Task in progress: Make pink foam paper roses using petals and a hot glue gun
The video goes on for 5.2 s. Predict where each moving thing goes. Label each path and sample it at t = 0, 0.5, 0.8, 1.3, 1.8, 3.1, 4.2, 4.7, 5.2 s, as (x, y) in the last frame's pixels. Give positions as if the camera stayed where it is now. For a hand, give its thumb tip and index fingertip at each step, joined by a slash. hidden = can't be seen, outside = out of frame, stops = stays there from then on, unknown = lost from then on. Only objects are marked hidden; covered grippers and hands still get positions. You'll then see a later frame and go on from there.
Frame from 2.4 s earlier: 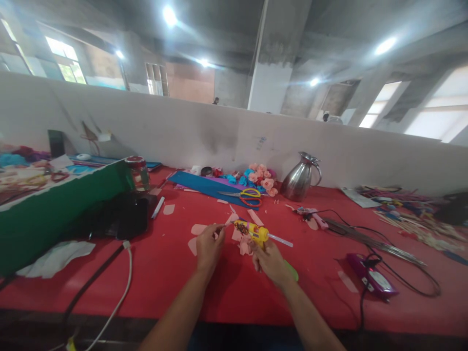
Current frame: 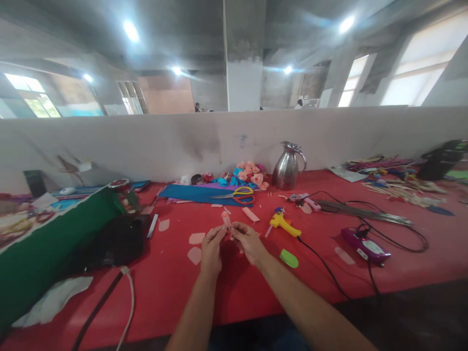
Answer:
pink foam rose bud on stem: (227, 219) (225, 220) (226, 223) (229, 222) (234, 228) (230, 225) (229, 220) (232, 219) (230, 223)
left hand: (227, 229)/(226, 226) (231, 231)/(227, 225) (231, 232)/(230, 228) (230, 231)/(229, 229) (233, 236)/(235, 229) (227, 232)/(227, 229) (232, 233)/(233, 232) stops
right hand: (230, 228)/(230, 229) (231, 228)/(230, 228) (230, 229)/(229, 229) (231, 232)/(231, 227) (230, 232)/(230, 229) (232, 233)/(239, 218) (230, 232)/(228, 229) (235, 227)/(234, 231) (233, 233)/(230, 233)

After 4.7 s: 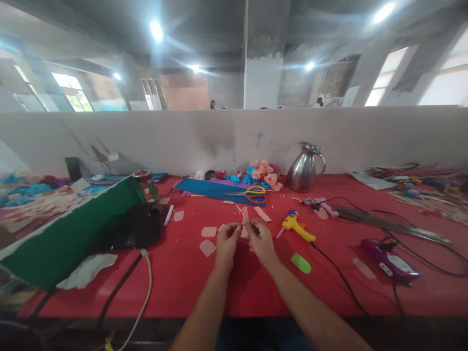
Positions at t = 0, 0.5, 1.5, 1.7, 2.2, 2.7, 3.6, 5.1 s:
pink foam rose bud on stem: (245, 215) (242, 219) (247, 224) (247, 224) (247, 224) (241, 217) (246, 225) (231, 217)
left hand: (242, 227)/(242, 227) (245, 229)/(244, 225) (241, 231)/(242, 228) (242, 232)/(244, 228) (244, 231)/(245, 226) (242, 228)/(241, 224) (243, 231)/(244, 226) (234, 224)/(232, 222)

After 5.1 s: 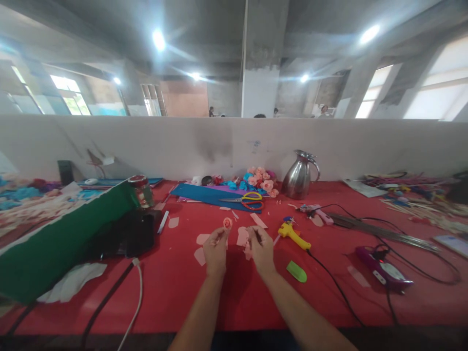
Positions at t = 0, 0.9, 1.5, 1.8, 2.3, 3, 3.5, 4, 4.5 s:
yellow hot glue gun: (290, 232) (290, 232) (290, 232) (290, 232) (290, 232) (290, 232) (290, 232) (286, 229) (270, 230)
pink foam rose bud on stem: (227, 224) (240, 225) (238, 229) (238, 228) (242, 228) (245, 227) (232, 219) (226, 219) (234, 220)
left hand: (230, 231)/(228, 229) (240, 236)/(241, 231) (240, 238)/(240, 233) (242, 238)/(243, 233) (242, 239)/(243, 235) (243, 238)/(243, 235) (234, 232)/(232, 231) (228, 230)/(227, 231) (233, 234)/(233, 233)
right hand: (250, 228)/(247, 235) (241, 233)/(240, 232) (237, 238)/(237, 232) (239, 236)/(239, 234) (239, 235)/(240, 234) (242, 234)/(242, 236) (252, 228)/(250, 221) (294, 238)/(291, 228) (263, 234)/(262, 239)

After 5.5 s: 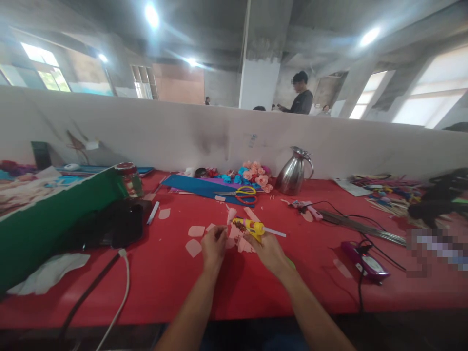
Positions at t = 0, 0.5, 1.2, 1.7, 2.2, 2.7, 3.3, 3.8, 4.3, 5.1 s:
yellow hot glue gun: (254, 228) (254, 228) (254, 229) (254, 229) (254, 230) (253, 230) (257, 229) (255, 229) (255, 229) (275, 229)
pink foam rose bud on stem: (230, 216) (231, 217) (231, 217) (229, 215) (230, 215) (229, 215) (227, 214) (229, 214) (230, 214) (202, 203)
left hand: (226, 229)/(227, 228) (226, 230)/(227, 229) (226, 230)/(228, 228) (226, 229)/(227, 227) (227, 229)/(227, 228) (230, 228)/(229, 229) (228, 228)/(227, 228) (229, 228)/(228, 226) (229, 228)/(229, 227) (204, 218)/(203, 218)
right hand: (245, 233)/(242, 230) (245, 233)/(241, 228) (246, 235)/(241, 226) (245, 233)/(242, 227) (244, 234)/(242, 229) (244, 235)/(240, 228) (248, 233)/(245, 234) (246, 233)/(243, 230) (245, 234)/(242, 229) (281, 236)/(282, 228)

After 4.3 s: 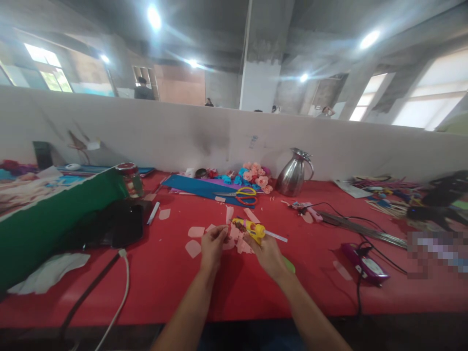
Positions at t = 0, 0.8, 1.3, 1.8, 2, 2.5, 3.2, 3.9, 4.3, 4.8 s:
yellow hot glue gun: (254, 230) (275, 230) (283, 234) stops
pink foam rose bud on stem: (230, 214) (202, 203) (187, 212) (204, 211) (214, 206) (223, 214) (228, 217) stops
pink foam petal: hidden (213, 231) (213, 231) (217, 222) (229, 217) (230, 226) (236, 219) stops
left hand: (229, 229)/(229, 228) (204, 219)/(203, 218) (190, 227)/(187, 225) (202, 225)/(201, 225) (215, 222)/(212, 220) (223, 229)/(220, 226) (225, 229)/(223, 231) (227, 230)/(226, 233) (228, 231)/(227, 234) (231, 231)/(230, 230)
right hand: (245, 235)/(242, 229) (281, 237)/(282, 229) (228, 234)/(226, 233) (218, 220)/(223, 224) (230, 216)/(235, 217) (236, 233)/(231, 221) (237, 222)/(235, 220) (235, 226)/(233, 226) (236, 224)/(238, 224) (234, 223)/(234, 225)

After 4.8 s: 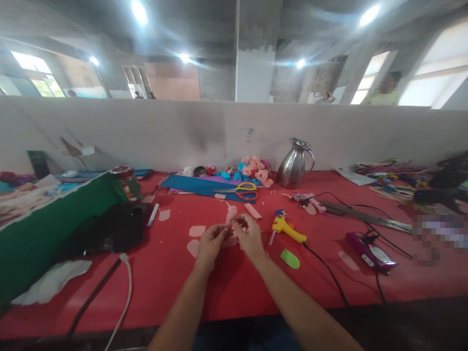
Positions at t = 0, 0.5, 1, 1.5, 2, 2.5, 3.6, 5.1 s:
right hand: (234, 220)/(234, 222) (236, 222)/(234, 221) (234, 223)/(231, 223) (231, 225)/(230, 227) (233, 223)/(232, 224) (229, 224)/(224, 224) (228, 225)/(224, 227) (227, 227)/(226, 231)

